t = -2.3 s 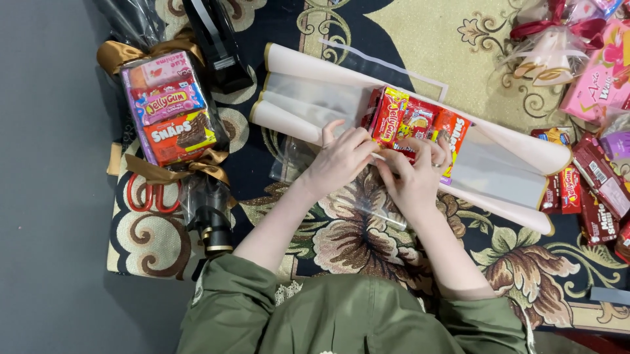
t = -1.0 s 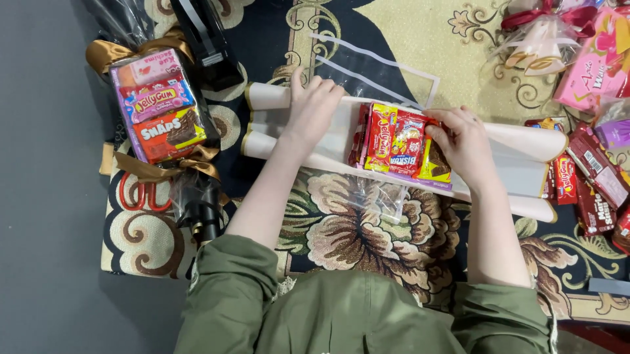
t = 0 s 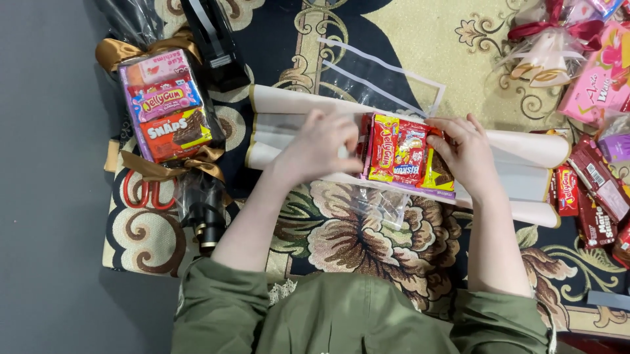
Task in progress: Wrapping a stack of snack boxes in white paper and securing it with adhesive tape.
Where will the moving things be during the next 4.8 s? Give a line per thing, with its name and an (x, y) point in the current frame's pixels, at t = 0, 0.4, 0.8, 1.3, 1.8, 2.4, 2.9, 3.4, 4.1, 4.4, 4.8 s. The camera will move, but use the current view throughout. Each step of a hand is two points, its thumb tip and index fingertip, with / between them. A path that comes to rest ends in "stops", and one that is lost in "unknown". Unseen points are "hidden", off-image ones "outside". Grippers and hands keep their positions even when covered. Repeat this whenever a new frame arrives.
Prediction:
left hand: (367, 170)/(347, 152) (347, 188)/(340, 185) (348, 194)/(331, 190) (332, 185)/(335, 187) (342, 189)/(337, 185) (341, 188)/(341, 180) (364, 186)/(353, 170) (371, 192)/(364, 168) (382, 153)/(363, 120) (384, 156)/(369, 122) (384, 154)/(369, 119)
right hand: (425, 140)/(429, 123) (425, 141)/(427, 124) (427, 144)/(431, 117) (457, 207)/(452, 199) (466, 144)/(475, 121) (467, 142)/(475, 137) (470, 161)/(477, 158) (474, 143)/(472, 130) (468, 154)/(464, 143) (457, 149)/(460, 142) (465, 144)/(464, 141)

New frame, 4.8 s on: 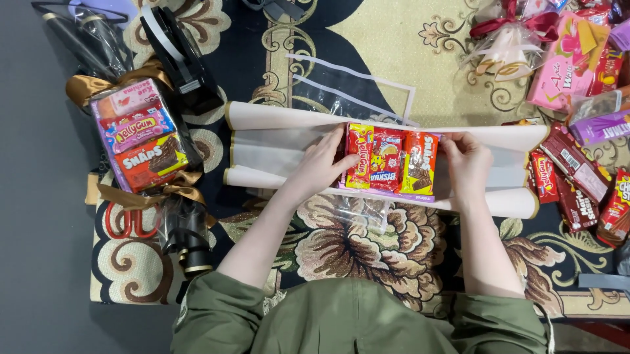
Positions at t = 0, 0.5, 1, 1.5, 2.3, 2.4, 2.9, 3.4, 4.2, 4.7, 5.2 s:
left hand: (359, 159)/(343, 125) (361, 159)/(345, 127) (362, 158)/(341, 127) (360, 159)/(341, 125) (362, 160)/(336, 124) (345, 160)/(335, 170) (352, 183)/(341, 190) (371, 192)/(352, 140) (368, 198)/(354, 143) (320, 178)/(349, 148) (334, 180)/(333, 181)
right hand: (442, 140)/(441, 137) (435, 143)/(436, 139) (437, 150)/(435, 139) (447, 152)/(441, 141) (451, 161)/(444, 145) (455, 181)/(449, 169) (435, 198)/(440, 181) (455, 154)/(452, 134) (434, 174)/(435, 142) (445, 191)/(435, 164) (435, 192)/(435, 182)

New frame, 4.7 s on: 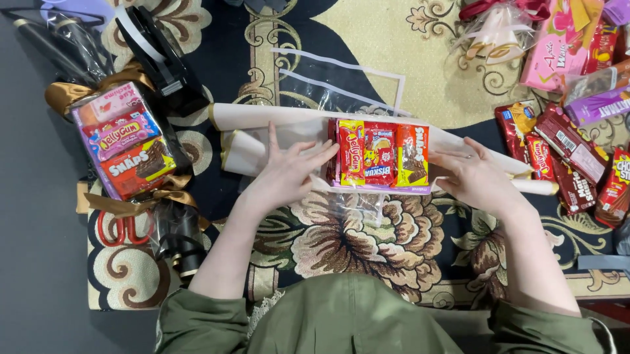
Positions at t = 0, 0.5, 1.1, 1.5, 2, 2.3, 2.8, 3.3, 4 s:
stack of colorful snack packs: (380, 154) (381, 151) (381, 148) (383, 149) (387, 143) stops
white gold-edged wrapping paper: (378, 156) (379, 153) (380, 150) (383, 151) stops
left hand: (311, 177)/(338, 145) (327, 177)/(325, 179) (316, 154)/(318, 108) (326, 159)/(326, 131) (328, 157)/(329, 129) (327, 158)/(328, 134) (334, 153)/(331, 142) (334, 149)/(332, 151) (332, 147)/(332, 154)
right hand: (439, 183)/(427, 156) (429, 183)/(428, 174) (428, 182)/(430, 174) (431, 184)/(430, 173) (443, 160)/(447, 103) (433, 166)/(433, 124) (434, 162)/(425, 133) (434, 158)/(424, 144) (438, 156)/(429, 152)

